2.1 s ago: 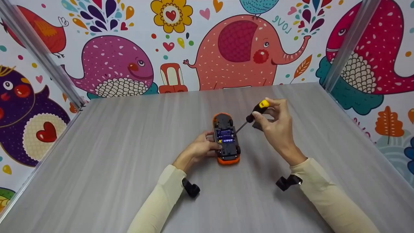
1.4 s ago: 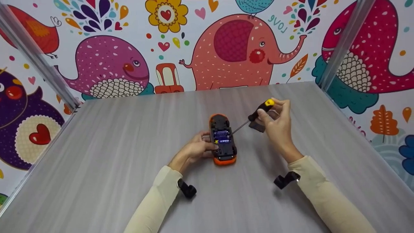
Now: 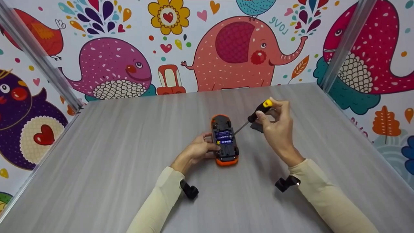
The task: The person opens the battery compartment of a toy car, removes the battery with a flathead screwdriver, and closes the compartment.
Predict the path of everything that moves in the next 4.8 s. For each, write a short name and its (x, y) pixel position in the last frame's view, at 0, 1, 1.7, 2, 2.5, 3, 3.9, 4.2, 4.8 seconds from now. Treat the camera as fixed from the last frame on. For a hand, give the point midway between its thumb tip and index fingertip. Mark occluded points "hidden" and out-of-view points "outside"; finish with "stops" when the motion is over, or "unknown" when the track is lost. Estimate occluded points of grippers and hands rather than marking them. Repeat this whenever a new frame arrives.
black and yellow screwdriver: (254, 116) (262, 117) (255, 118) (251, 120) (258, 118) (262, 121) (272, 112) (280, 110) (291, 110)
right hand: (262, 109) (276, 107) (265, 109) (259, 112) (269, 110) (275, 114) (290, 105) (298, 103) (312, 107)

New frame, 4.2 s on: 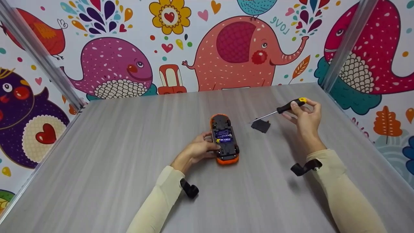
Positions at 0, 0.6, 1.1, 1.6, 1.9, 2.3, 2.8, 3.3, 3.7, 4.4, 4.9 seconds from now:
black and yellow screwdriver: (280, 110) (291, 110) (297, 110) (296, 112) (293, 115) (291, 120) stops
right hand: (299, 103) (313, 106) (315, 109) (306, 114) (302, 120) (296, 126) (293, 129) (295, 127) (293, 120) (264, 121) (252, 126)

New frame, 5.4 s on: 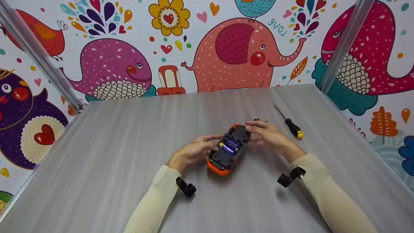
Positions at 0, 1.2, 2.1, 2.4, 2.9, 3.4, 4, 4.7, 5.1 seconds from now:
orange toy car: (229, 149) (231, 137) (229, 135) (227, 137) (226, 140) stops
purple and yellow battery: (227, 148) (228, 136) (225, 134) (223, 136) (222, 138) stops
purple battery: (230, 145) (232, 135) (230, 133) (227, 135) stops
left hand: (220, 146) (217, 136) (213, 137) (211, 139) (209, 141) stops
right hand: (246, 128) (251, 124) (251, 128) (250, 132) (248, 136) (247, 137) (247, 132) (230, 136) (222, 136)

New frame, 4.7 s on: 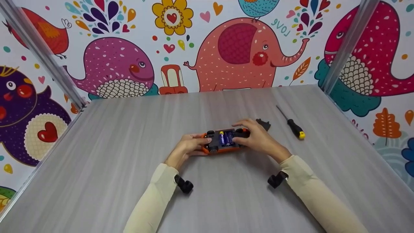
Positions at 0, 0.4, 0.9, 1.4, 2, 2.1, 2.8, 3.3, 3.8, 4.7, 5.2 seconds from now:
purple and yellow battery: (223, 138) (222, 138) (222, 137) (222, 137) (223, 137) (223, 136) (234, 128) (254, 126) (265, 127) (272, 139) (273, 141)
right hand: (232, 135) (223, 135) (221, 138) (220, 141) (221, 142) (222, 142) (232, 132) (252, 131) (264, 133) (271, 144) (271, 146)

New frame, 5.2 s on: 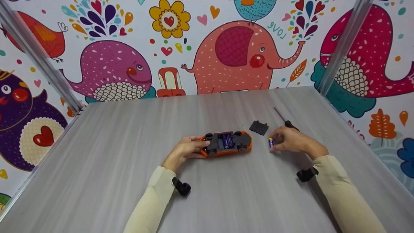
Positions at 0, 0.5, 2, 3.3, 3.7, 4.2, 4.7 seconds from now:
right hand: (269, 147) (265, 142) (227, 144) (223, 144) (224, 145) stops

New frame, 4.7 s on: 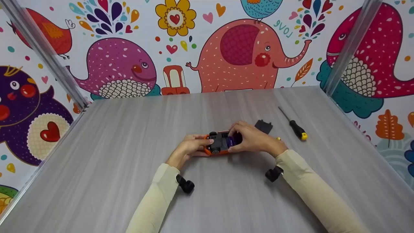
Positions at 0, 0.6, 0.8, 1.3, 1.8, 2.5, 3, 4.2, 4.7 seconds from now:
purple battery: (231, 141) (239, 137) (244, 137) (260, 136) (276, 138) (287, 139) stops
right hand: (229, 146) (237, 140) (242, 140) (258, 141) (275, 142) (285, 144) (284, 146) (270, 143) (252, 142)

